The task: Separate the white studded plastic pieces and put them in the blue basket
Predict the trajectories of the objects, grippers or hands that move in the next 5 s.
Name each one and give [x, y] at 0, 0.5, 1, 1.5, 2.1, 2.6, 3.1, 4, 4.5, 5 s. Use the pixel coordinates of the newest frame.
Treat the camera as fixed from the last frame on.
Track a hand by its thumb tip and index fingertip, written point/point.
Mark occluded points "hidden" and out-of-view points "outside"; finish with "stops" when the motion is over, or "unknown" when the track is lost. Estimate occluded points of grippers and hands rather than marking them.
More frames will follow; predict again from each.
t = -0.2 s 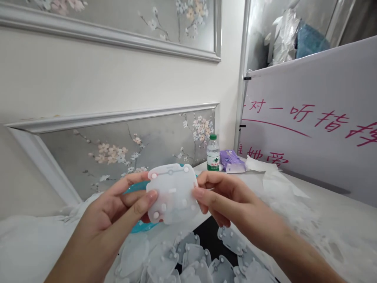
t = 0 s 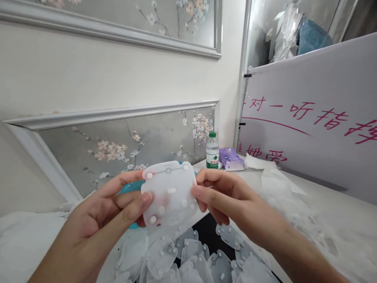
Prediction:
white studded plastic piece: [169, 194] [175, 197] [181, 202] [178, 203] hidden hidden hidden hidden hidden hidden
white studded plastic piece: hidden hidden hidden hidden hidden [181, 239] [176, 193] [172, 196] [174, 202] [170, 207]
left hand: [145, 198]/[142, 177] [155, 204]/[151, 194] [147, 181]/[149, 172] [140, 162]/[139, 159] [135, 189]/[144, 179] [128, 189]/[134, 184] [161, 190]/[160, 181] unknown
right hand: [192, 188]/[195, 200] [195, 184]/[188, 187] [200, 182]/[206, 197] [197, 184]/[197, 196] [191, 238]/[186, 214] [187, 245]/[183, 229] [184, 185]/[188, 186] [186, 191]/[186, 191] [183, 195]/[187, 196] [184, 198]/[182, 197]

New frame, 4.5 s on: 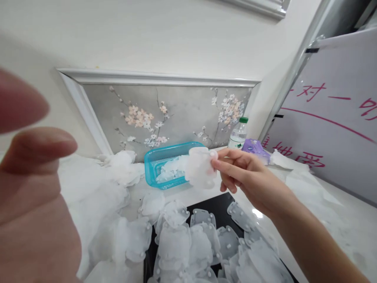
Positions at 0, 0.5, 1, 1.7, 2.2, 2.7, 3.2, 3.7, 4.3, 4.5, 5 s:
white studded plastic piece: [201, 167] [199, 169] [198, 168] [199, 170] [197, 162] [198, 162] [198, 162] [196, 168] [196, 168] [196, 165] [180, 156]
right hand: [216, 161]/[213, 167] [221, 162]/[210, 165] [222, 160]/[211, 163] [220, 158]/[213, 164] [222, 160]/[217, 166] [221, 163]/[213, 145] [223, 160]/[210, 162] [224, 160]/[210, 175] [220, 160]/[212, 172] [224, 159]/[207, 168] [210, 168]/[203, 160]

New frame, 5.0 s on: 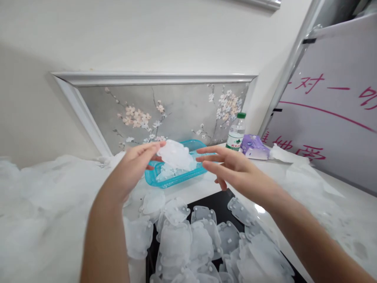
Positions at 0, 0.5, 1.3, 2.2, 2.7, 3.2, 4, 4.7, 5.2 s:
white studded plastic piece: [176, 155] [183, 163] hidden hidden hidden hidden hidden hidden hidden
white studded plastic piece: [204, 217] [204, 217] [196, 164] [194, 164] [192, 164] [191, 163] [191, 163] [189, 162] [161, 161]
right hand: [204, 165]/[198, 158] [203, 213]/[203, 212] [210, 154]/[209, 159] [213, 158]/[211, 162] [210, 158]/[208, 164] [209, 158]/[207, 164] [210, 161]/[208, 151] [211, 160]/[206, 156] [198, 191]/[196, 183]

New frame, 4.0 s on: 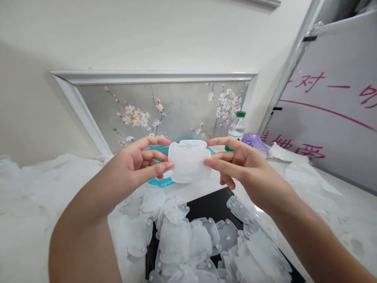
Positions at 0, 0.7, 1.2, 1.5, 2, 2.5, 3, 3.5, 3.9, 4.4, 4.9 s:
white studded plastic piece: [189, 161] [188, 160] [160, 160] stops
white studded plastic piece: [176, 210] [176, 210] [176, 210] [176, 210] [178, 213] [189, 173] [193, 164] [193, 162] [193, 162] stops
left hand: [173, 163]/[169, 146] [172, 164]/[168, 152] [162, 157]/[151, 150] [161, 148]/[154, 146] [162, 156]/[161, 153] [180, 163]/[176, 159] [177, 162]/[177, 166] [179, 164]/[175, 171] [178, 163]/[175, 173] [172, 151]/[175, 167] [173, 165]/[174, 143]
right hand: [208, 159]/[206, 150] [209, 158]/[204, 154] [196, 189]/[194, 181] [177, 222]/[175, 196] [185, 213]/[183, 200] [195, 166]/[199, 163] [207, 159]/[207, 162] [209, 154]/[209, 161] [209, 153]/[210, 162] [216, 147]/[209, 159] [207, 162]/[205, 150]

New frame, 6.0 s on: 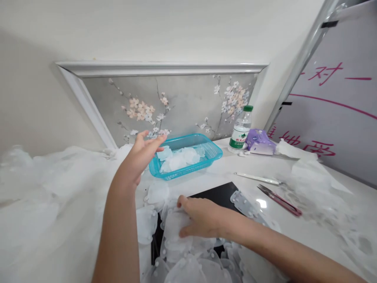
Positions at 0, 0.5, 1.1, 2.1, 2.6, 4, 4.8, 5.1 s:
white studded plastic piece: [185, 193] [188, 164] [194, 159] [192, 148] [193, 150] [199, 153] [196, 160] [196, 169]
left hand: [167, 134]/[149, 132] [177, 139]/[175, 144] [183, 160]/[181, 151] [183, 153]/[177, 144] [182, 149]/[177, 155] [193, 169]/[201, 151] [197, 175]/[190, 182] [198, 188]/[195, 202]

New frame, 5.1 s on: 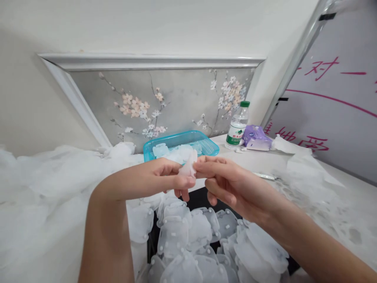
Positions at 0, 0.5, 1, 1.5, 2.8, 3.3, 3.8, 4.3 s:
white studded plastic piece: [188, 167] [187, 186] [185, 185] [184, 177] [175, 156] [205, 204] [208, 204] [209, 205]
left hand: [192, 187]/[189, 200] [191, 221]/[185, 217] [186, 220]/[184, 212] [189, 201]/[177, 201] [170, 162]/[171, 160] [207, 201]/[207, 199] [208, 202]/[210, 199] [208, 203]/[211, 200]
right hand: [194, 166]/[194, 180] [196, 177]/[192, 194] [197, 176]/[193, 193] [194, 179]/[185, 180] [190, 168]/[186, 161] [215, 213]/[212, 212] [223, 209]/[216, 202] [223, 215]/[216, 204]

